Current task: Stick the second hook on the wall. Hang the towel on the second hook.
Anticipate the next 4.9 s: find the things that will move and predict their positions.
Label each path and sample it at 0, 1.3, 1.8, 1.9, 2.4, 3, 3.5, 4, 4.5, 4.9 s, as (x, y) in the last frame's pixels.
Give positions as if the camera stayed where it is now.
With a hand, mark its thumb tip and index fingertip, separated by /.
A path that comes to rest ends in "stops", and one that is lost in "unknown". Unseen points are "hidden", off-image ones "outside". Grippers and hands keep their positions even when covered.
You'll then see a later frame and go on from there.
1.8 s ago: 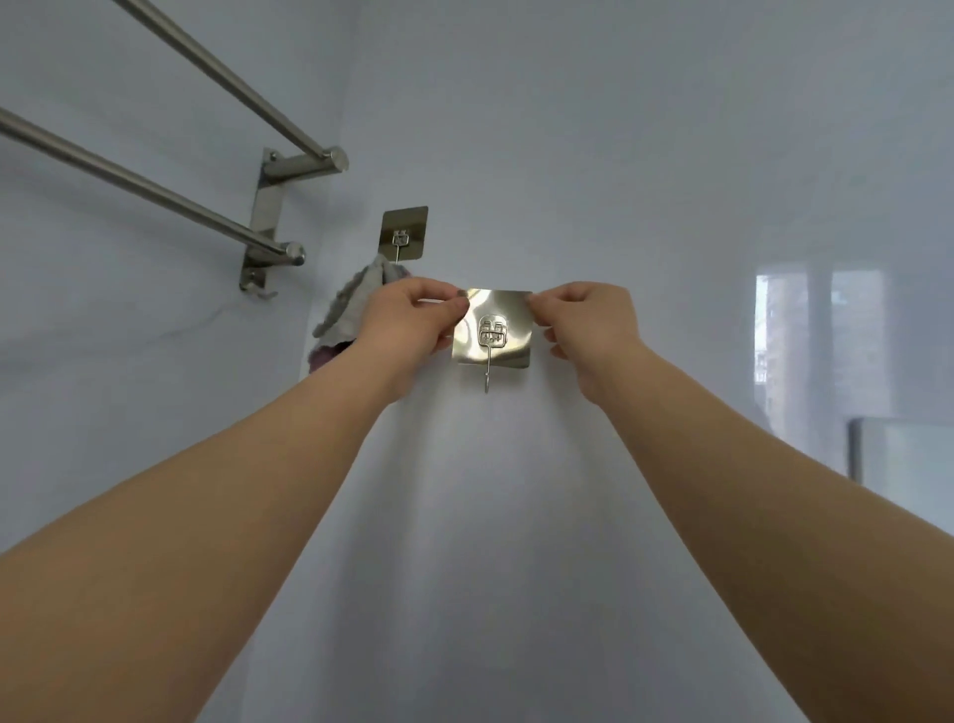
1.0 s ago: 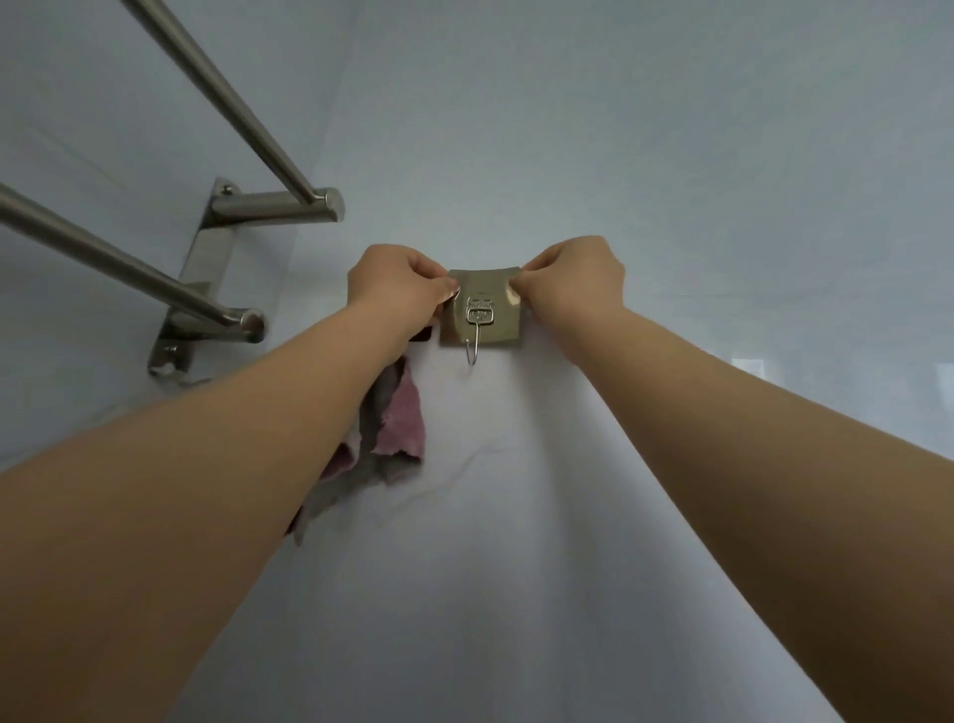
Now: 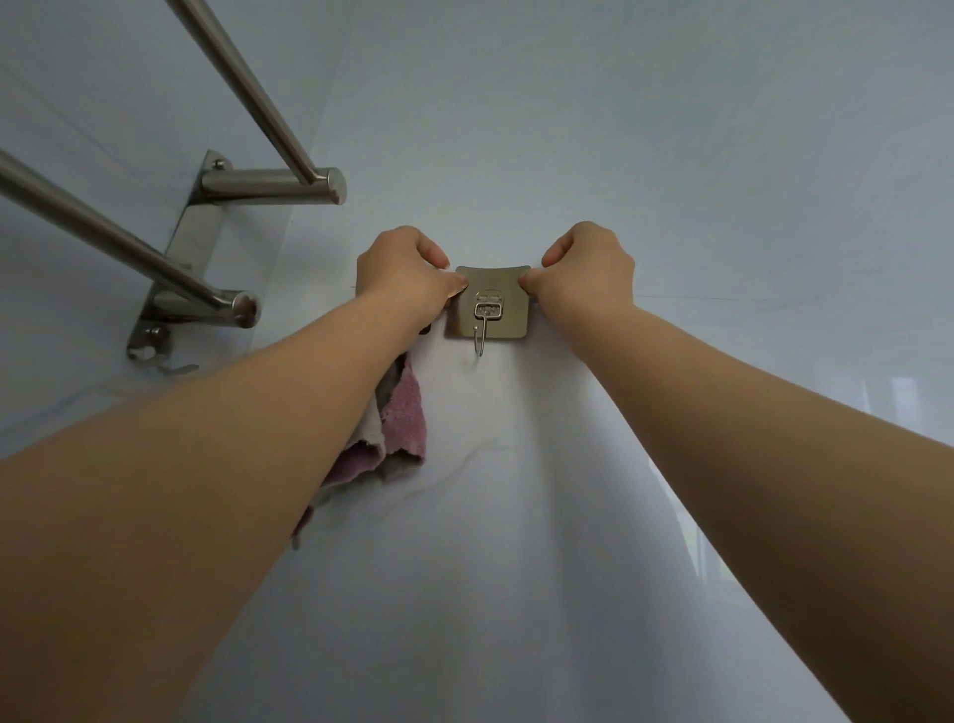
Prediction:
left hand: (467, 273)/(447, 261) (460, 278)/(464, 274) (463, 319)/(470, 290) (453, 305)/(468, 287) (438, 292)/(447, 298) outside unknown
right hand: (536, 270)/(553, 258) (531, 280)/(517, 270) (533, 315)/(518, 290) (538, 307)/(527, 283) (534, 316)/(527, 313) outside unknown

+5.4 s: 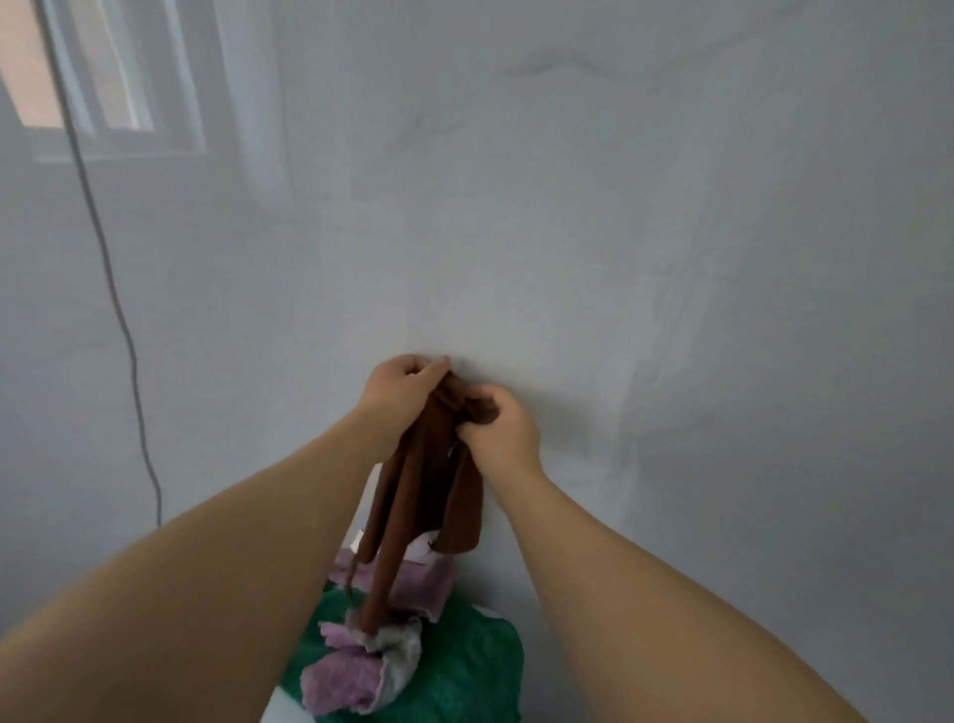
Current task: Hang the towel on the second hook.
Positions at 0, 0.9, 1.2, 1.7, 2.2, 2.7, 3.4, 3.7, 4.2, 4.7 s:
brown towel: (425, 480) outside hidden hidden hidden hidden hidden hidden hidden hidden
left hand: (447, 354)/(446, 377) outside outside unknown
right hand: (465, 428)/(455, 391) outside outside unknown

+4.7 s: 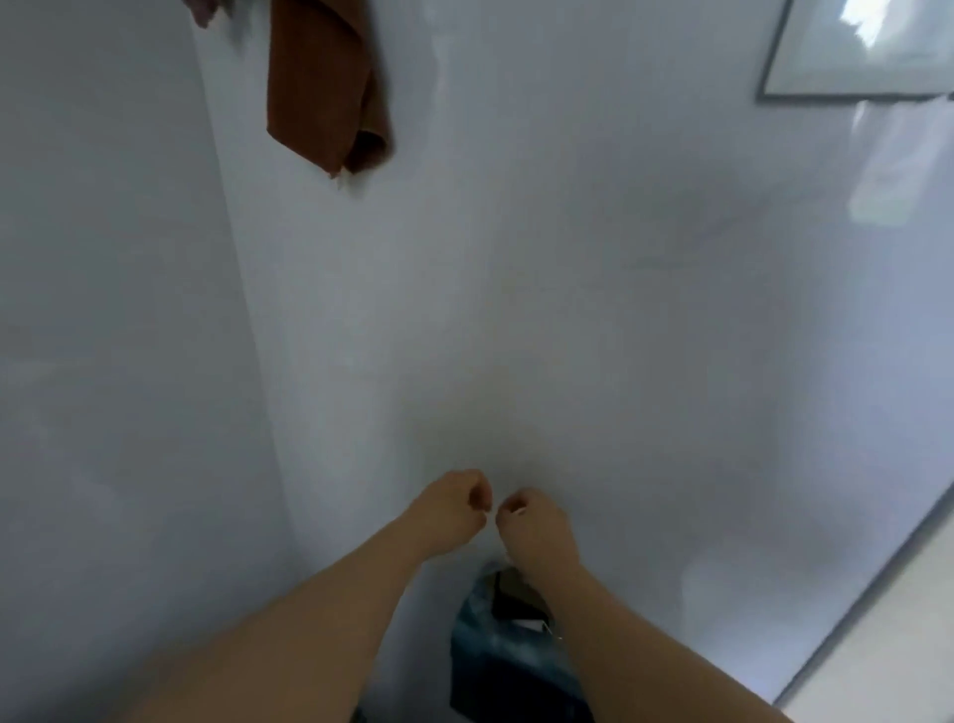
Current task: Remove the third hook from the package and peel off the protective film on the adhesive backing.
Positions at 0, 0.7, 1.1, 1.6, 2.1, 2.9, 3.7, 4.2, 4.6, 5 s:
square metallic adhesive hook plate: hidden (526, 585) (531, 580) (529, 568) (516, 526) (503, 567) stops
clear plastic package of hooks: (517, 599) (517, 612) (521, 603) (527, 599) (523, 592) (527, 622) (518, 616) stops
left hand: (476, 510)/(488, 507) (476, 656)/(490, 619) (506, 619)/(506, 598) (528, 545)/(534, 537) (511, 499)/(511, 498) (536, 588)/(513, 534) (538, 567)/(513, 540) (537, 569)/(514, 546) (537, 563)/(515, 543) (540, 561)/(517, 541)
right hand: (504, 508)/(496, 511) (547, 597)/(544, 575) (552, 576)/(543, 559) (548, 550)/(548, 553) (546, 527)/(539, 534) (544, 613)/(539, 608) (550, 635)/(553, 604) (553, 633)/(550, 613) (553, 622)/(556, 582) (557, 628)/(558, 604)

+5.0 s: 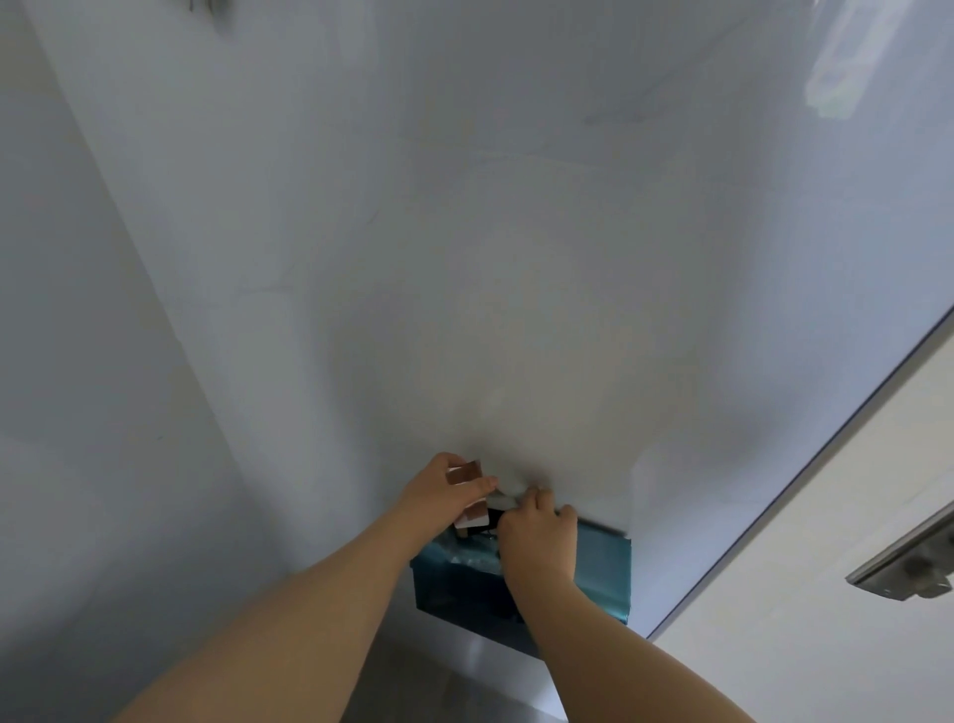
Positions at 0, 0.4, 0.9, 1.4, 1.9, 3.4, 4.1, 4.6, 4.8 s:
square metallic adhesive hook plate: (465, 479) (462, 473) (459, 432) (465, 322) (446, 147) (393, 121) (443, 161) (448, 169) (423, 156)
clear plastic package of hooks: (477, 528) (487, 527) (493, 503) (474, 491) stops
small wire hook: hidden hidden hidden (482, 304) (502, 220) (460, 121) (484, 141) (487, 141) (466, 124)
left hand: (498, 473)/(474, 455) (495, 466)/(470, 454) (496, 422)/(466, 426) (465, 267)/(481, 297) (475, 167)/(454, 84) (384, 66)/(422, 58) (435, 102)/(442, 86) (449, 108)/(454, 91) (459, 160)/(409, 82)
right hand: (517, 533)/(517, 511) (511, 493)/(507, 498) (533, 449)/(517, 442) (475, 315)/(460, 320) (480, 172)/(473, 179) (434, 89)/(413, 95) (462, 117)/(450, 142) (467, 120)/(453, 137) (482, 105)/(455, 121)

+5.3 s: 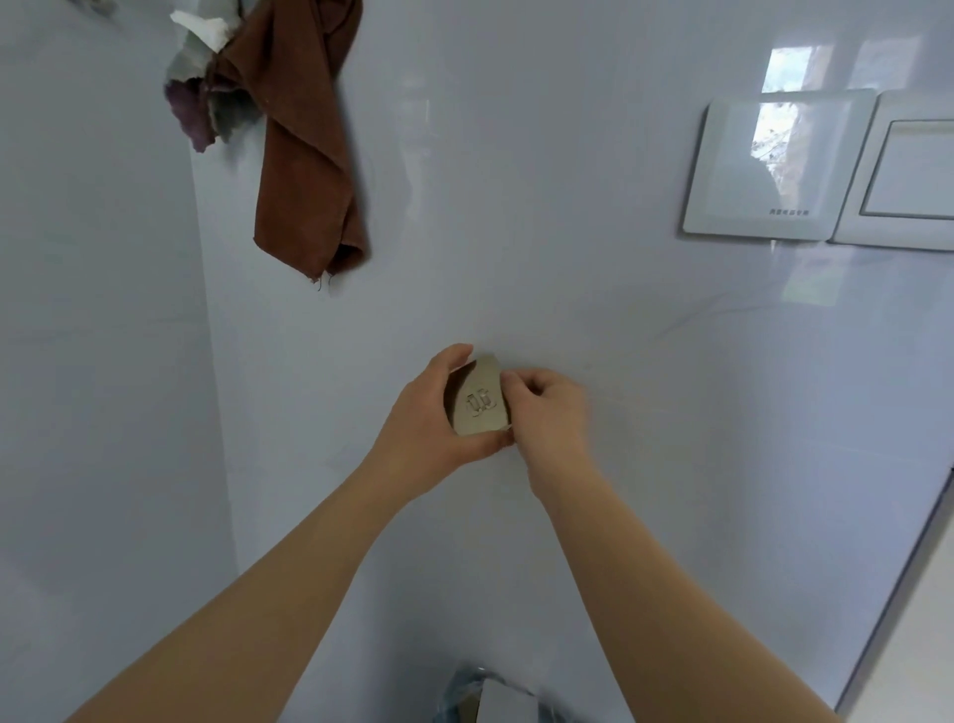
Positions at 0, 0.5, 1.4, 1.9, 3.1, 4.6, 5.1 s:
square metallic adhesive hook plate: (479, 398) (485, 388) (481, 394) (466, 392) (463, 424) (416, 414) (499, 570)
clear protective film: hidden hidden hidden (482, 404) (485, 431) (518, 400) (580, 568)
left hand: (516, 432)/(478, 339) (511, 426)/(489, 353) (500, 398)/(499, 368) (482, 389)/(473, 361) (464, 392)/(467, 397) (385, 412)/(387, 414) (476, 547)/(474, 563)
right hand: (506, 372)/(490, 386) (512, 359)/(489, 367) (491, 374)/(474, 383) (497, 374)/(483, 388) (493, 379)/(488, 384) (538, 375)/(524, 382) (604, 561)/(595, 576)

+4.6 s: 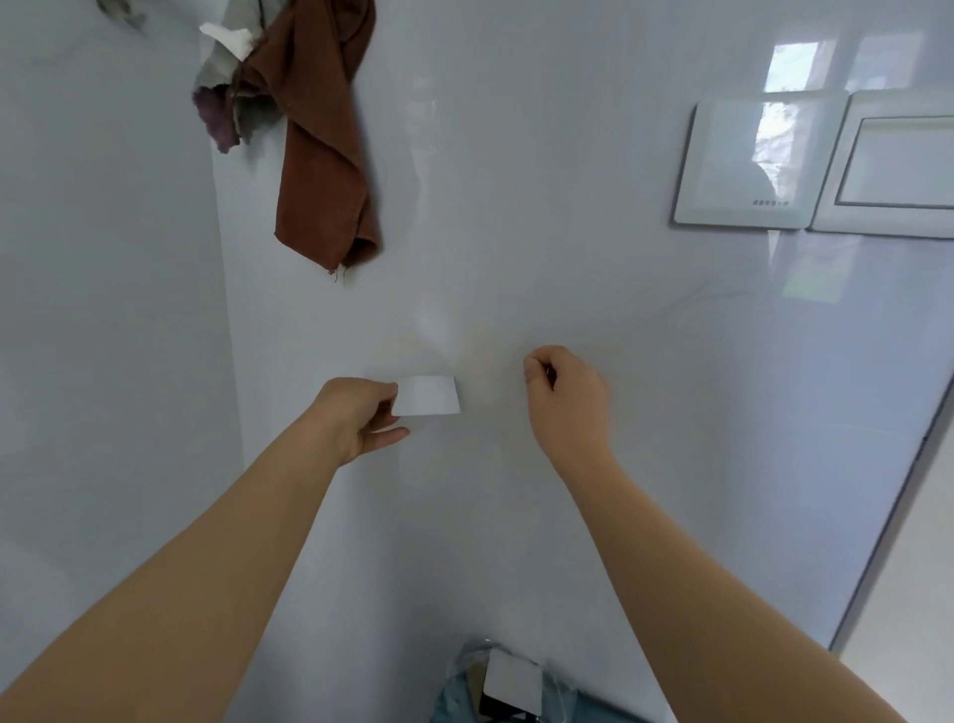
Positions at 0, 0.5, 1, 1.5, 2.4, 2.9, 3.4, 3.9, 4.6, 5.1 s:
square metallic adhesive hook plate: (426, 395) (504, 540) (517, 621) (525, 638) (537, 509) (524, 391) (515, 387) (464, 353) (492, 375) (499, 380)
clear protective film: (522, 380) (580, 538) outside outside hidden hidden hidden hidden hidden hidden
small wire hook: hidden hidden hidden hidden hidden hidden (565, 416) (537, 413) (519, 376) (514, 378)
left hand: (397, 394)/(399, 395) (482, 520)/(481, 534) (496, 595)/(495, 611) (505, 608)/(501, 625) (506, 483)/(512, 496) (445, 357)/(467, 381) (510, 362)/(510, 385) (461, 335)/(490, 356) (486, 353)/(500, 358) (497, 356)/(507, 363)
right hand: (540, 356)/(527, 364) (602, 531)/(594, 544) (646, 717)/(648, 718) (648, 716)/outside (579, 507)/(572, 522) (559, 389)/(551, 401) (540, 391)/(532, 400) (550, 402)/(540, 377) (525, 371)/(537, 363) (514, 369)/(529, 362)

